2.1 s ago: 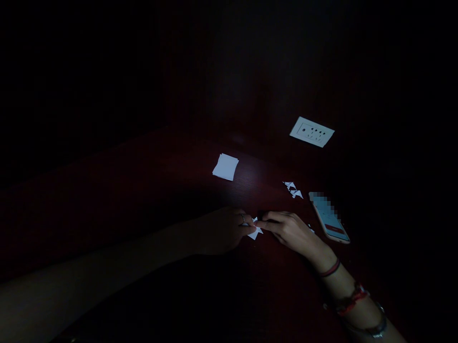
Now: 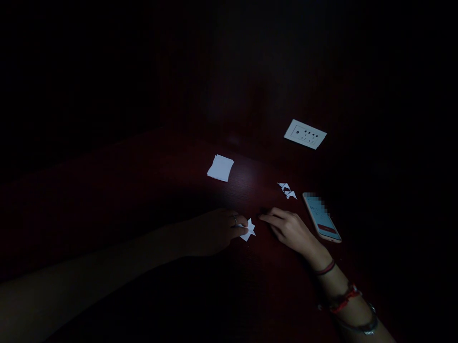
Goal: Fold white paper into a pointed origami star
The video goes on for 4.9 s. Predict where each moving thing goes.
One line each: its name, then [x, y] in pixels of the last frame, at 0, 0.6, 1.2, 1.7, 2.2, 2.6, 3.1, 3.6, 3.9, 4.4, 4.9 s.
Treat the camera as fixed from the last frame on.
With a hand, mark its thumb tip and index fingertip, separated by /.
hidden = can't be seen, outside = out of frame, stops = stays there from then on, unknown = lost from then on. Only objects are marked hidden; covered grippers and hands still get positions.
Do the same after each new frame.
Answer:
left hand: [231, 236]/[251, 233] [234, 236]/[255, 232] [240, 230]/[252, 228] [233, 231]/[248, 230] [234, 231]/[252, 231] [233, 229]/[248, 229] [238, 238]/[248, 228] [236, 241]/[250, 224] [243, 236]/[252, 224] [240, 248]/[252, 236] [240, 250]/[253, 231]
right hand: [273, 224]/[259, 217] [267, 228]/[250, 223] [267, 228]/[250, 222] [267, 229]/[250, 223] [265, 232]/[249, 224] [262, 238]/[251, 234] [261, 244]/[252, 241] [262, 231]/[253, 225] [259, 236]/[254, 235] [257, 234]/[252, 222] [258, 228]/[253, 224]

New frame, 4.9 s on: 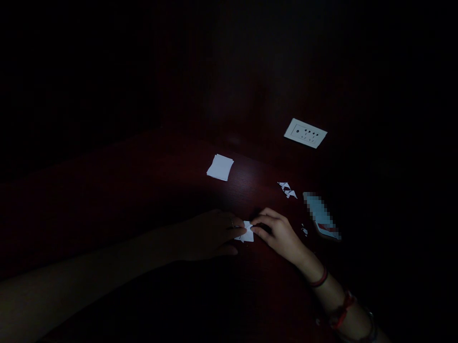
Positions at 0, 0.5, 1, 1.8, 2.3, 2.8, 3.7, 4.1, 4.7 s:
left hand: [236, 251]/[249, 232] [238, 250]/[250, 236] [237, 250]/[249, 236] [236, 250]/[249, 236] [237, 250]/[249, 238] [230, 244]/[249, 241] [230, 245]/[248, 239] [230, 245]/[248, 239] [225, 240]/[249, 238]
right hand: [255, 229]/[250, 225] [254, 230]/[253, 228] [255, 229]/[254, 231] [256, 231]/[253, 237] [258, 232]/[247, 235] [258, 236]/[248, 238] [260, 239]/[249, 232] [264, 237]/[254, 233] [263, 240]/[249, 237]

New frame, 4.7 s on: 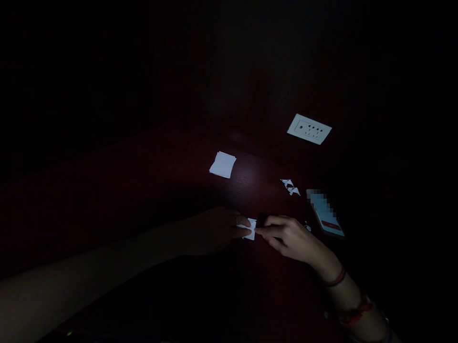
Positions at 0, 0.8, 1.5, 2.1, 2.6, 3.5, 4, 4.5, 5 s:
left hand: [230, 236]/[254, 234] [241, 238]/[254, 228] [242, 239]/[257, 230] [239, 245]/[254, 232] stops
right hand: [267, 236]/[253, 233] [263, 227]/[254, 222] [262, 226]/[258, 225] [260, 229]/[253, 227] [260, 225]/[254, 226] stops

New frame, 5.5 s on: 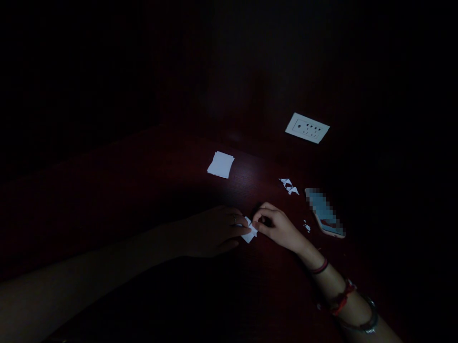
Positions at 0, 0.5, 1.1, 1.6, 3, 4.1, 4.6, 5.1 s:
left hand: [239, 244]/[255, 232] [238, 243]/[254, 234] [239, 243]/[255, 234] [238, 242]/[255, 234] [238, 240]/[255, 234] [236, 238]/[252, 234] [242, 234]/[255, 230] [243, 236]/[252, 231]
right hand: [256, 224]/[253, 226] [256, 224]/[253, 222] [258, 223]/[252, 221] [256, 221]/[251, 222] [254, 224]/[253, 207] [259, 225]/[249, 226] [261, 234]/[248, 227] [263, 234]/[249, 226]

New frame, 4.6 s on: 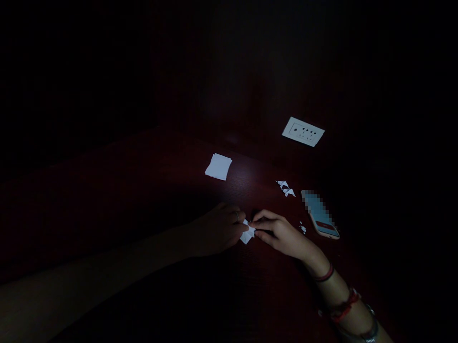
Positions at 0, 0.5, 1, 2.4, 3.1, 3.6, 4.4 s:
left hand: [240, 234]/[252, 231] [241, 236]/[249, 231] [237, 235]/[244, 227] [235, 240]/[247, 236] [232, 246]/[246, 237] [231, 242]/[246, 239] [230, 243]/[244, 239]
right hand: [258, 234]/[245, 228] [260, 234]/[246, 227] [256, 244]/[247, 227] [260, 249]/[248, 236] [263, 251]/[250, 240] [263, 252]/[249, 241] [264, 249]/[254, 236]

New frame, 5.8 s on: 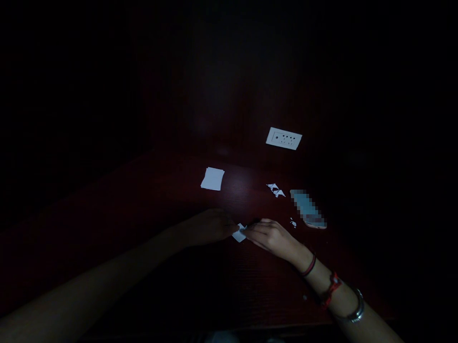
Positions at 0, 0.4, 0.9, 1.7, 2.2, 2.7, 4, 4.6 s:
right hand: [252, 239]/[243, 234] [250, 240]/[243, 229] [252, 224]/[250, 215] [255, 240]/[247, 231] [258, 237]/[248, 233] [254, 244]/[247, 239] [251, 236]/[251, 239] [251, 236]/[249, 237]

